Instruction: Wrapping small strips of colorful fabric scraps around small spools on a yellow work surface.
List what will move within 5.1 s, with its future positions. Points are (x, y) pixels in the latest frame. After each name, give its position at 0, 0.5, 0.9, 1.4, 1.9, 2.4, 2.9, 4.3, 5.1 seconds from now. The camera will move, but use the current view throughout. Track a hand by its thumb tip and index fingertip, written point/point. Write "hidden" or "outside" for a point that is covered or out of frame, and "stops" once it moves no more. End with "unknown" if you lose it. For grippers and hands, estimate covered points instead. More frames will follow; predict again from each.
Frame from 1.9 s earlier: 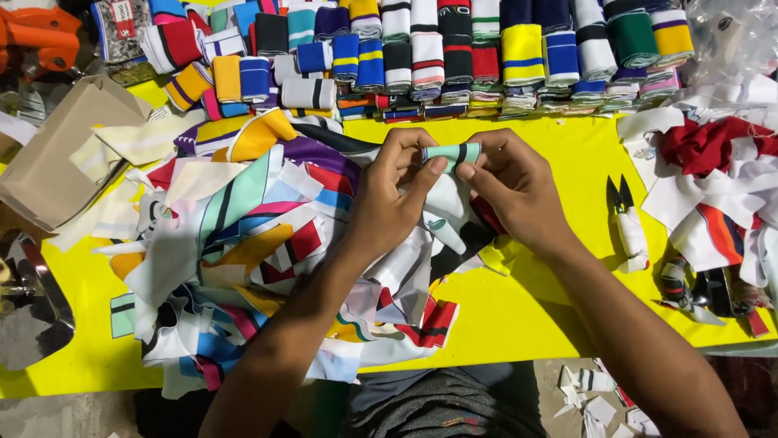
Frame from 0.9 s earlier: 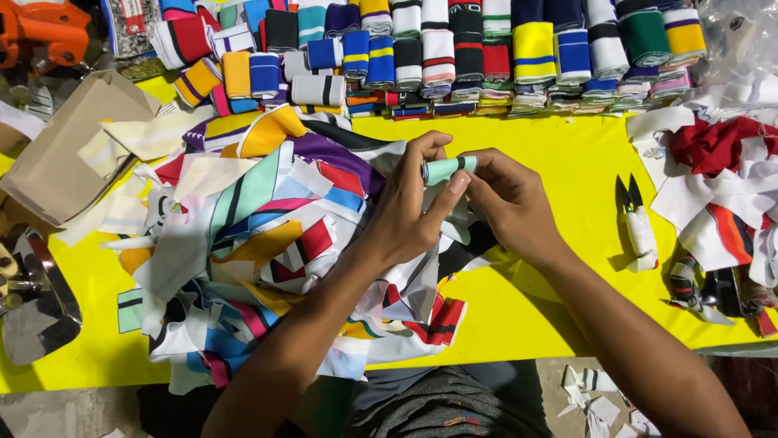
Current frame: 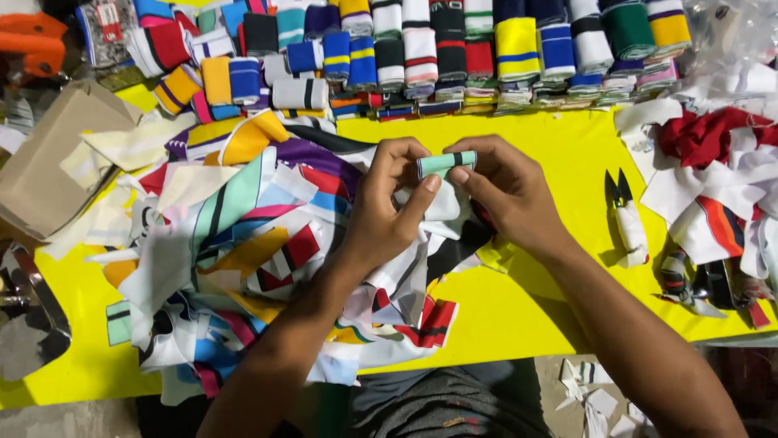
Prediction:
mint green fabric strip roll with black stripe: (446, 163) (437, 167) (433, 170) (441, 166) (441, 181) (439, 169) (451, 173) (448, 163) (443, 159)
left hand: (434, 180)/(426, 159) (431, 182)/(431, 161) (433, 181)/(431, 167) (431, 174)/(435, 157) (437, 181)/(438, 169) (438, 176)/(435, 163) (444, 179)/(439, 168) (427, 169)/(435, 160) (431, 168)/(434, 152)
right hand: (462, 175)/(451, 148) (457, 178)/(447, 159) (451, 178)/(445, 162) (459, 181)/(451, 159) (471, 186)/(454, 171) (490, 206)/(476, 179) outside (463, 172)/(455, 160) (475, 166)/(457, 142)

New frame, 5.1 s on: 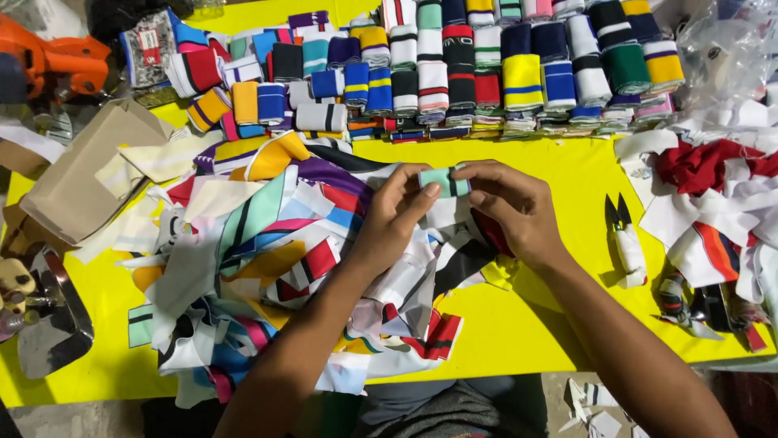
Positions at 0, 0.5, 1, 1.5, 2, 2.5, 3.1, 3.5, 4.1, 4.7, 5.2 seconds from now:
mint green fabric strip roll with black stripe: (444, 183) (438, 180) (445, 183) (446, 190) hidden hidden (491, 90) stops
red, black and white fabric strip: (490, 229) (490, 229) (490, 229) (490, 229) (490, 229) (490, 229) (490, 229) (476, 205) (505, 216) (561, 162) (552, 155)
left hand: (433, 190)/(436, 175) (433, 188)/(432, 173) (425, 197)/(430, 172) (450, 198)/(446, 184) (474, 214)/(469, 207) (475, 146)/(490, 84) (459, 154)/(474, 144) (445, 214)/(460, 206) (467, 256)/(477, 240) (446, 258)/(467, 250) (459, 305)/(477, 232)
right hand: (473, 189)/(457, 167) (453, 195)/(445, 171) (463, 190)/(457, 168) (471, 186)/(466, 181) (498, 64)/(484, 54) (492, 73)/(486, 62) (529, 112)/(502, 104) (479, 231)/(469, 220) (512, 168)/(506, 160) (653, 84)/(637, 84) (662, 66)/(641, 62)

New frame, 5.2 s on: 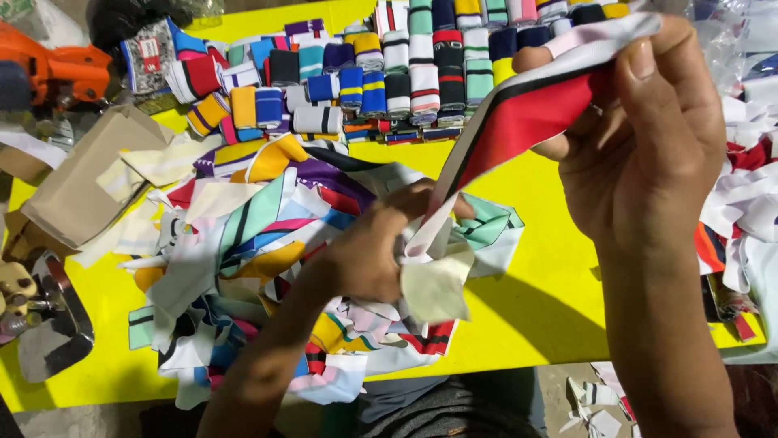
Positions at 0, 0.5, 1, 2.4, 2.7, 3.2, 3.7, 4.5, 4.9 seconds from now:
red, black and white fabric strip: (523, 116) (544, 148) hidden (487, 190) (462, 194) (497, 208) (492, 203) (438, 186) (426, 196)
left hand: (455, 292)/(470, 220) (553, 213)/(535, 140) (475, 115)/(495, 49) (453, 154)/(487, 127) (451, 141)/(486, 125) (507, 259)/(486, 290) (503, 328)/(481, 335) (444, 174)/(444, 169) (441, 186)/(426, 157)
right hand: (631, 53)/(613, 51) (541, 154)/(527, 102) (541, 195)/(513, 179) (499, 227)/(493, 244) (474, 300)/(471, 304) (496, 195)/(450, 194) (471, 160)/(450, 163) (439, 229)/(449, 221) (452, 230)/(462, 227)

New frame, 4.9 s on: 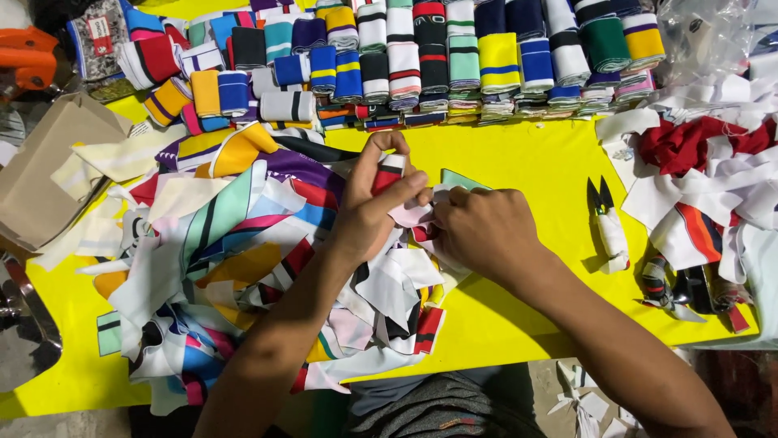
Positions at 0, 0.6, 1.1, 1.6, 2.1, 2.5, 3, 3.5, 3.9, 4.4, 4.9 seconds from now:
red, black and white fabric strip: (404, 198) (407, 206) (440, 176) (436, 180) (426, 180) (429, 182) (428, 174) (428, 175) (429, 169) stops
left hand: (423, 182)/(408, 149) (392, 151)/(430, 109) (436, 186)/(436, 159) (425, 181)/(425, 157) (405, 164)/(420, 156) (417, 168)/(421, 162) (419, 175)/(420, 166) stops
right hand: (439, 224)/(450, 221) (415, 207)/(412, 162) (455, 175)/(443, 162) (455, 172)/(439, 160) (469, 178)/(436, 171) (442, 179)/(434, 152) (438, 182)/(435, 155) (440, 186)/(436, 168) (440, 184)/(434, 167) (440, 183)/(431, 166) (449, 178)/(438, 167)

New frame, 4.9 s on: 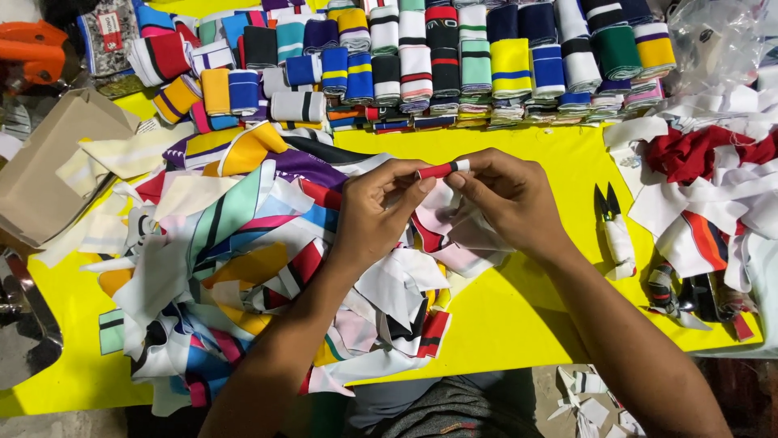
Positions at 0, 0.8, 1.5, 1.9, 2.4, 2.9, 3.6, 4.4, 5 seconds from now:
red, black and white fabric strip: (442, 172) (440, 174) (440, 184) (435, 174) (434, 176) (436, 178) (433, 188) (436, 177) (435, 181)
left hand: (430, 182)/(432, 170) (425, 182)/(428, 166) (426, 188)/(431, 174) (427, 180)/(418, 154) (430, 184)/(428, 168) (434, 189)/(426, 162) (433, 193)/(431, 176) stops
right hand: (457, 182)/(446, 171) (460, 184)/(456, 166) (471, 181)/(455, 174) (449, 192)/(443, 173) (448, 188)/(442, 173) (448, 190)/(442, 170) (449, 196)/(440, 174) (448, 190)/(439, 175) (450, 189)/(440, 171)

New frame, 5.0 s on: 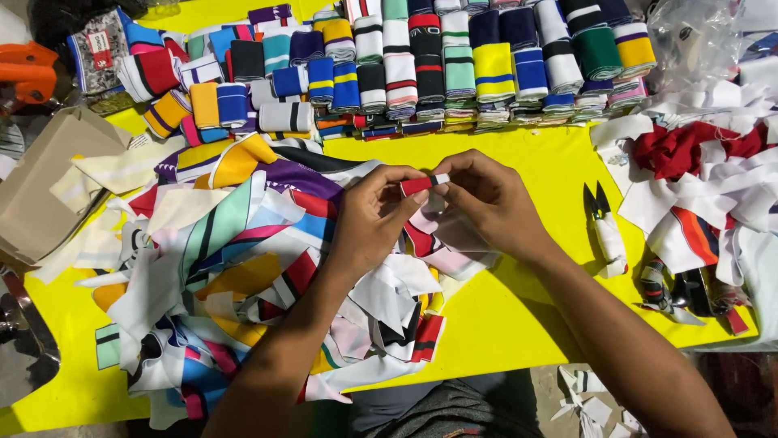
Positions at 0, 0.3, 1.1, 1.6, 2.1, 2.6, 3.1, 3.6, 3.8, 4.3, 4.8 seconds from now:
left hand: (425, 193)/(420, 176) (421, 191)/(421, 175) (410, 184)/(417, 169) (420, 195)/(420, 174) (424, 194)/(418, 175) (422, 191)/(419, 178) (422, 190)/(419, 177) (419, 189)/(418, 174) stops
right hand: (439, 193)/(429, 175) (440, 193)/(430, 176) (443, 187)/(434, 171) (455, 186)/(433, 174) (437, 189)/(427, 173) stops

